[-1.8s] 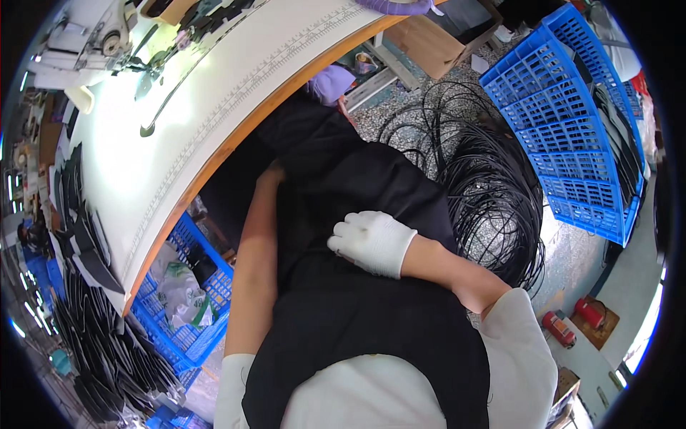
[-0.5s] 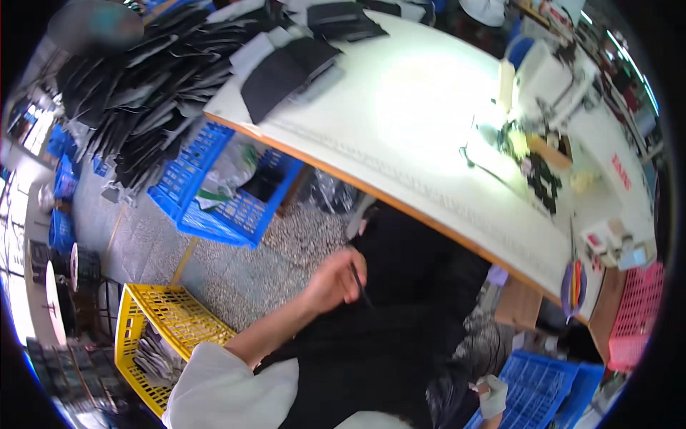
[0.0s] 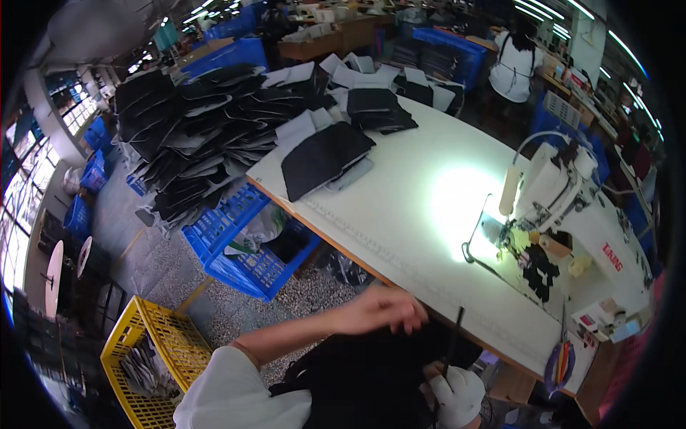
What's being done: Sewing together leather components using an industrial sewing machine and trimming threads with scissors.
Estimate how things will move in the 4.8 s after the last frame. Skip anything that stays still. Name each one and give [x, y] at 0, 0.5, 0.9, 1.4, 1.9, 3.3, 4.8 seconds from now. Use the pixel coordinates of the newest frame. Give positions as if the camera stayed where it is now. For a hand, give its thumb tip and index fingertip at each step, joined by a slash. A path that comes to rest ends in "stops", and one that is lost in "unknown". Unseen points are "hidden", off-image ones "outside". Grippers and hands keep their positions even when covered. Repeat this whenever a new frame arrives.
black panel with gray flap: [315, 161] [295, 144] [370, 141] [457, 234] [479, 232] [486, 221] [480, 215]
long black piping strip: [450, 349] [461, 343] [453, 341] [481, 299] [493, 286] [480, 285] [531, 282]
left hand: [408, 309]/[415, 314] [292, 171]/[289, 143] [359, 188]/[366, 153] [449, 264]/[465, 252] [469, 252]/[486, 248] [480, 245]/[494, 242] [486, 227]/[493, 242]
right hand: [420, 386]/[426, 368] [434, 372]/[441, 354] [435, 371]/[433, 362] [467, 334]/[473, 310] [478, 306]/[487, 283] [482, 280]/[489, 260] [510, 259]/[515, 247]

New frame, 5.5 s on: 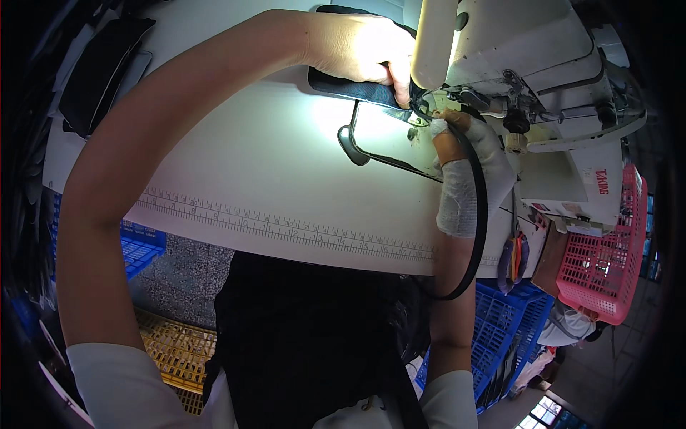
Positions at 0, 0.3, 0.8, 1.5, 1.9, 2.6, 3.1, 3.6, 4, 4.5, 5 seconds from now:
black panel with gray flap: [359, 64] [353, 78] [354, 119] [358, 108] [363, 99] [375, 56] [366, 58] [359, 59] [350, 98] [338, 111] [355, 104]
long black piping strip: [478, 180] [489, 175] [492, 167] [416, 195] [391, 197] [409, 177] [498, 187] [481, 182] [503, 177] [437, 185] [437, 185]
left hand: [384, 82]/[402, 105] [378, 82]/[400, 102] [372, 118]/[391, 121] [384, 153]/[393, 143] [354, 144]/[382, 139] [378, 85]/[383, 85] [386, 70]/[400, 88] [384, 78]/[400, 93] [373, 100]/[398, 102] [375, 135]/[399, 140] [365, 119]/[390, 104]
right hand: [435, 136]/[443, 114] [440, 134]/[447, 113] [444, 127]/[447, 109] [397, 189]/[408, 156] [374, 226]/[379, 187] [382, 243]/[388, 202] [438, 137]/[442, 118] [434, 134]/[436, 116] [443, 122]/[443, 108] [470, 181]/[472, 153] [580, 236]/[583, 231]

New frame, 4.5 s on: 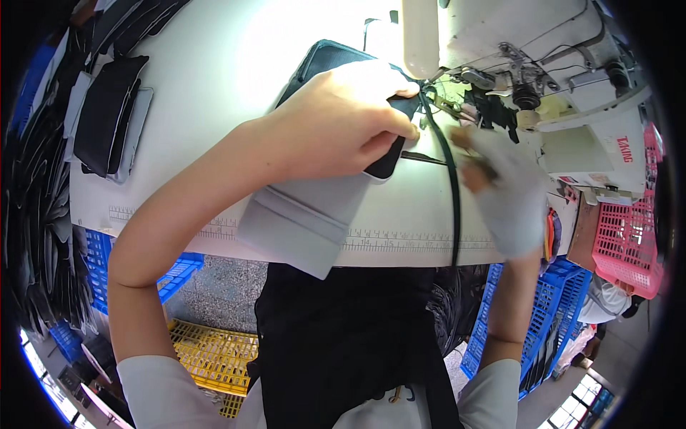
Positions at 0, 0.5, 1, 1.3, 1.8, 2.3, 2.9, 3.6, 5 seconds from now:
black panel with gray flap: [343, 113] [359, 102] [357, 111] [355, 111] [363, 111] [366, 85] [357, 68] [369, 72] [350, 80]
long black piping strip: [452, 177] [452, 177] [453, 186] [439, 170] [457, 180] [439, 177] [468, 200] [434, 185] [518, 162]
left hand: [384, 131]/[410, 131] [372, 116]/[395, 96] [361, 138]/[388, 126] [354, 139]/[381, 128] [376, 157]/[395, 142] [373, 130]/[393, 110] [300, 123]/[301, 109] [372, 87]/[383, 67] [387, 76]/[407, 77]
right hand: [490, 164]/[487, 134] [612, 205]/[613, 199] [428, 176]/[433, 143] [397, 156]/[409, 120] [412, 184]/[424, 138] [405, 197]/[415, 158] [425, 296]/[435, 258] [399, 196]/[402, 156] [450, 115]/[450, 92]

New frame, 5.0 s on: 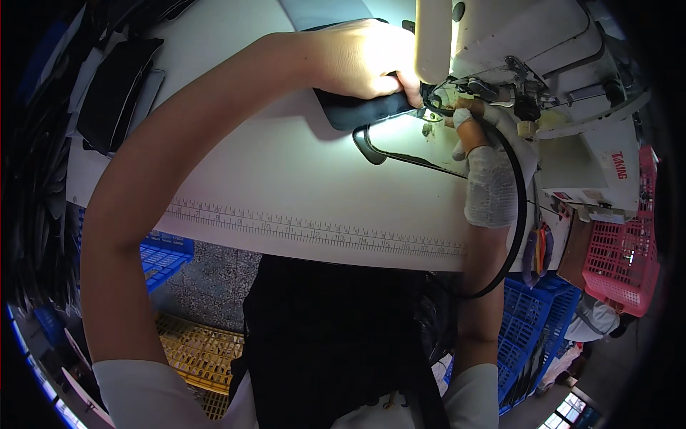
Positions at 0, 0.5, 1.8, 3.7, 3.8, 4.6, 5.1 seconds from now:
black panel with gray flap: [359, 84] [361, 119] [377, 85] [364, 107] [365, 111] [367, 130] [366, 125]
long black piping strip: [517, 169] [509, 170] [389, 189] [516, 164] [516, 163] [520, 166] [498, 183]
left hand: [396, 82]/[415, 85] [385, 110]/[397, 115] [374, 114]/[396, 108] [387, 89]/[411, 102] [387, 91]/[410, 104] [399, 143]/[420, 126] [383, 150]/[409, 135]
right hand: [453, 124]/[455, 102] [452, 124]/[450, 106] [409, 206]/[408, 163] [462, 121]/[462, 101] [459, 121]/[459, 101] [450, 124]/[445, 104] [458, 141]/[454, 121]

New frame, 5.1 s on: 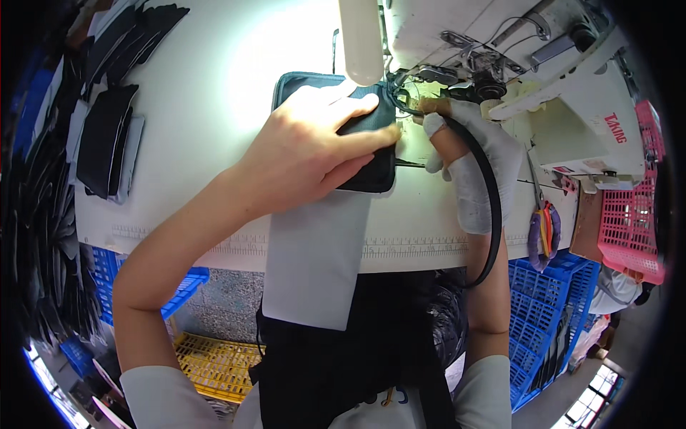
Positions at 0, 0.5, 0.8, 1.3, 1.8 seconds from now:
long black piping strip: [485, 169] [392, 181] [384, 195] [382, 205] [401, 198]
left hand: [356, 156]/[380, 136] [359, 162]/[374, 148] [357, 160]/[370, 149] [275, 83]/[282, 59] [283, 93]/[275, 91]
right hand: [430, 133]/[424, 113] [390, 170]/[389, 140] [389, 202]/[386, 173] [391, 201]/[383, 178] [486, 226]/[488, 190]

